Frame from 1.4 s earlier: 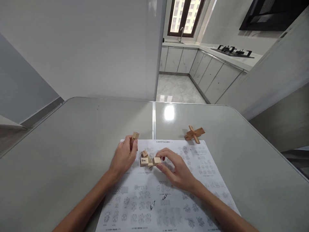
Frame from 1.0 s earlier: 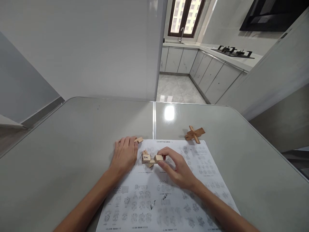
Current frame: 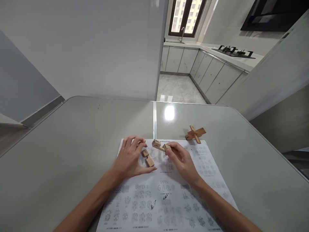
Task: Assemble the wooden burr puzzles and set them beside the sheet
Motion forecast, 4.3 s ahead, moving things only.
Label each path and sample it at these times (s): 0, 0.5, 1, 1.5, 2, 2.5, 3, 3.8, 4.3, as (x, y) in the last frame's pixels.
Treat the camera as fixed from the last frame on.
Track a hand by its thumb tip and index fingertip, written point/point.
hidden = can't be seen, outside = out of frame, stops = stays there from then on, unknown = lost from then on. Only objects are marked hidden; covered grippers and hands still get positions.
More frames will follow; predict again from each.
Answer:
light wooden notched bar with black mark: (160, 146) (159, 147) (160, 148) (154, 153) (153, 154) (153, 155) (153, 155) (158, 161) (158, 158)
light wooden bar with narrow notch: (148, 159) (150, 152) (151, 153) (153, 154) (154, 156) (153, 155) (153, 156) (156, 163) (156, 160)
left hand: (154, 166)/(147, 149) (153, 158)/(151, 142) (156, 161)/(151, 142) (157, 164)/(153, 146) (158, 166)/(153, 148) (158, 165)/(154, 148) (157, 165)/(153, 147) (158, 169)/(161, 153) (158, 166)/(156, 152)
right hand: (168, 150)/(165, 151) (167, 150)/(165, 152) (166, 151)/(163, 150) (162, 157)/(158, 153) (163, 157)/(157, 153) (165, 157)/(156, 156) (163, 157)/(157, 153) (161, 157)/(159, 154) (164, 153)/(162, 157)

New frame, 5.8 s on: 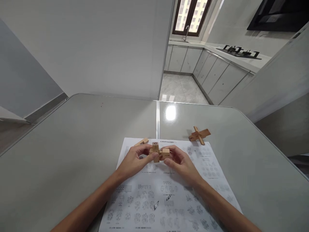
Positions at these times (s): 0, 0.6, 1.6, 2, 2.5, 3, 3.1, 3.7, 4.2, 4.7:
light wooden notched puzzle bar: (142, 142) (142, 142) (153, 146) (151, 144) (157, 147) (158, 151) (158, 151) (158, 152) (160, 154) (162, 163)
light wooden notched bar with black mark: (163, 153) (166, 157) (161, 150) (163, 150) (164, 149) (166, 152) (166, 153) (166, 154) (166, 157) (163, 163)
light wooden bar with narrow notch: (156, 152) (158, 155) (155, 156) (152, 150) (161, 153) (162, 157) (163, 157) (163, 160) (163, 162) (160, 170)
left hand: (158, 154)/(159, 155) (162, 156)/(161, 160) (156, 148)/(159, 149) (152, 143)/(154, 148) (156, 150)/(158, 149) (158, 154)/(154, 151) (159, 155)/(155, 152) (160, 153)/(157, 152) (160, 153)/(157, 153) (159, 158)/(161, 159)
right hand: (163, 160)/(162, 155) (158, 167)/(162, 170) (160, 163)/(157, 153) (166, 154)/(165, 153) (170, 146)/(166, 148) (167, 152)/(168, 156) (168, 153)/(170, 158) (171, 148)/(171, 158) (167, 153)/(170, 153) (162, 164)/(168, 159)

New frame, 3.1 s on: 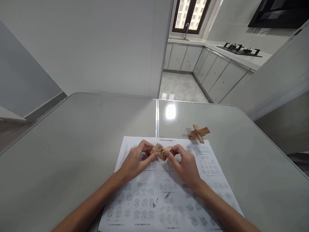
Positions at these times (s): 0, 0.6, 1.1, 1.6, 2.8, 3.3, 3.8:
light wooden notched puzzle bar: (157, 150) (158, 150) (159, 152) (161, 161) (158, 157) (157, 157) (179, 136)
light wooden notched bar with black mark: (166, 151) (165, 152) (165, 155) (162, 161) (159, 158) (159, 159) (179, 136)
light wooden bar with narrow notch: (162, 155) (162, 158) (162, 160) (159, 168) (160, 161) (159, 160) (179, 136)
left hand: (158, 153)/(154, 150) (159, 151)/(156, 150) (159, 151)/(156, 151) (158, 156)/(160, 157) (165, 172)/(164, 147) (163, 169)/(165, 146) (157, 154)/(157, 144)
right hand: (167, 151)/(169, 156) (170, 146)/(170, 156) (166, 151)/(169, 151) (161, 162)/(167, 157) (166, 153)/(162, 154) (166, 151)/(166, 161) (181, 137)/(182, 141)

